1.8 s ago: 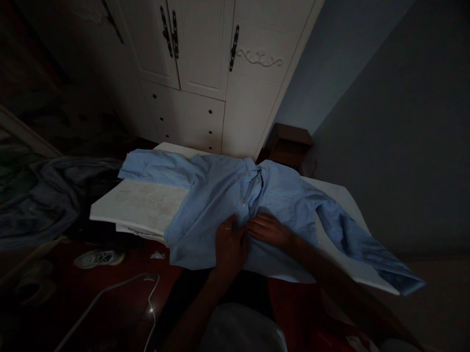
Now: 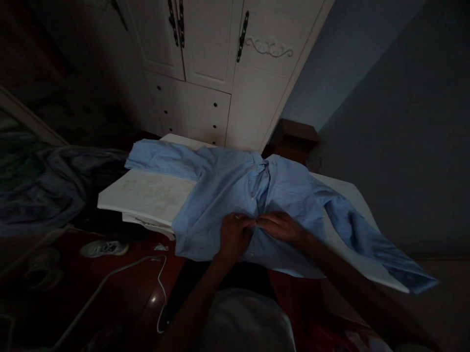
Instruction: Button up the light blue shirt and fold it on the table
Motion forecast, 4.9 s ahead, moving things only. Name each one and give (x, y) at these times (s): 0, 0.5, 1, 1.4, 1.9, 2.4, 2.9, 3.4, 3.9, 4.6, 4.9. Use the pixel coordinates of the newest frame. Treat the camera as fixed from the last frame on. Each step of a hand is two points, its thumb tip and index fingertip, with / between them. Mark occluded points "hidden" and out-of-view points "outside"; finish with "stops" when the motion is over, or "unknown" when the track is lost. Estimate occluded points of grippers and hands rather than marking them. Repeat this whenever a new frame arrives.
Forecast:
right hand: (262, 225)/(256, 223) (260, 227)/(256, 224) (257, 223)/(255, 222) (257, 222)/(257, 221) (258, 223)/(256, 223) (258, 224)/(256, 222) (256, 222)/(256, 221) (258, 218)/(258, 210) (259, 224)/(256, 227) stops

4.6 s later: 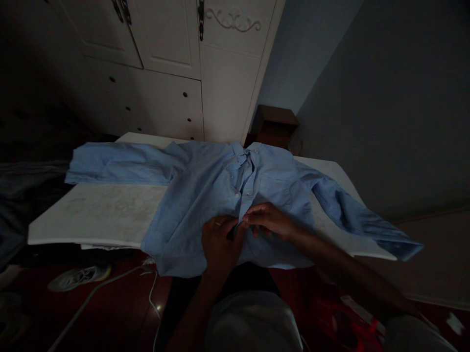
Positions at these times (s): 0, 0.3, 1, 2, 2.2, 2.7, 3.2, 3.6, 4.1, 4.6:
left hand: (243, 224)/(241, 222) (238, 221)/(241, 219) (238, 224)/(242, 221) (234, 219)/(231, 214) (235, 220)/(233, 215) (220, 226)/(211, 208) (204, 247)/(186, 209) (175, 252)/(156, 218) (209, 202)/(209, 193) (229, 170)/(225, 164)
right hand: (242, 219)/(243, 224) (243, 219)/(243, 224) (243, 223)/(243, 226) (244, 224)/(245, 226) (242, 224)/(244, 226) (252, 228)/(256, 201) (278, 233)/(281, 208) (279, 234)/(283, 210) (280, 233)/(282, 210) (271, 184)/(259, 174)

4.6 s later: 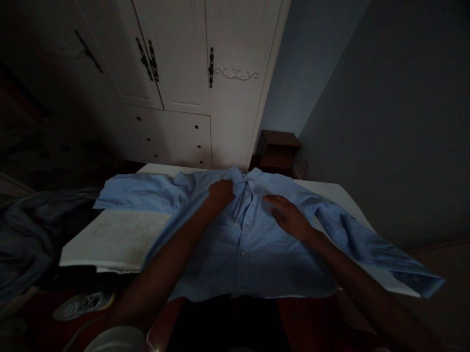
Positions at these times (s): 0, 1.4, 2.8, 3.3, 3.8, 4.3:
left hand: (233, 195)/(230, 189) (240, 213)/(237, 197) (243, 224)/(246, 222) (246, 231)/(246, 219) (241, 226)/(244, 224) (240, 225)/(242, 223)
right hand: (273, 209)/(261, 198) (252, 227)/(248, 226) (248, 225)/(245, 225) (248, 227)/(245, 225) (246, 225)/(246, 225) (246, 221)/(245, 222)

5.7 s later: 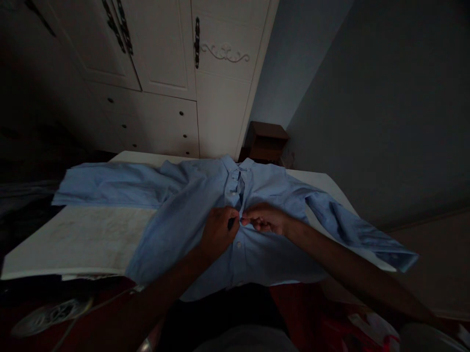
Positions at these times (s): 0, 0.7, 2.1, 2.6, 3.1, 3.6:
left hand: (237, 218)/(238, 218) (237, 215)/(234, 210) (236, 216)/(237, 212) (236, 217)/(236, 209) (235, 219)/(236, 209) (204, 250)/(196, 219)
right hand: (242, 217)/(244, 220) (243, 217)/(243, 219) (239, 220)/(243, 220) (239, 221)/(243, 220) (240, 214)/(243, 216) (273, 239)/(277, 213)

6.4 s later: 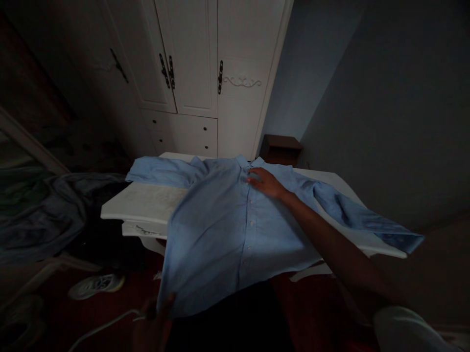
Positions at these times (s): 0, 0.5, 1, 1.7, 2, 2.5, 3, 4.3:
right hand: (248, 180)/(248, 174) (245, 180)/(247, 175) (249, 177)/(250, 172) (270, 191)/(273, 186) (270, 191)/(273, 186) (271, 195)/(274, 186) (270, 199)/(274, 189) (254, 187)/(251, 190)

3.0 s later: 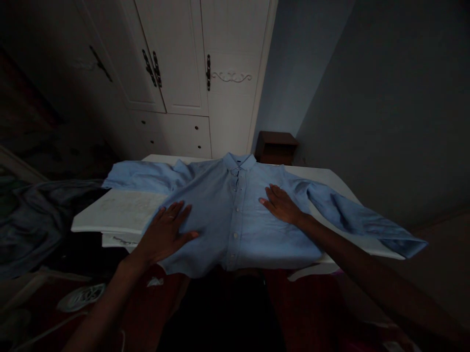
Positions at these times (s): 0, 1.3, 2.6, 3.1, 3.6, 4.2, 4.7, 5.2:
left hand: (195, 231)/(190, 208) (238, 191)/(239, 190) (237, 189)/(238, 188) (236, 189)/(239, 190) (243, 198)/(241, 188) (238, 192)/(239, 184) (239, 192)/(237, 187) (236, 192)/(239, 188)
right hand: (260, 201)/(266, 189) (242, 189)/(240, 192) (242, 191)/(241, 192) (241, 191)/(242, 193) (242, 192)/(241, 192) (242, 188)/(239, 189) stops

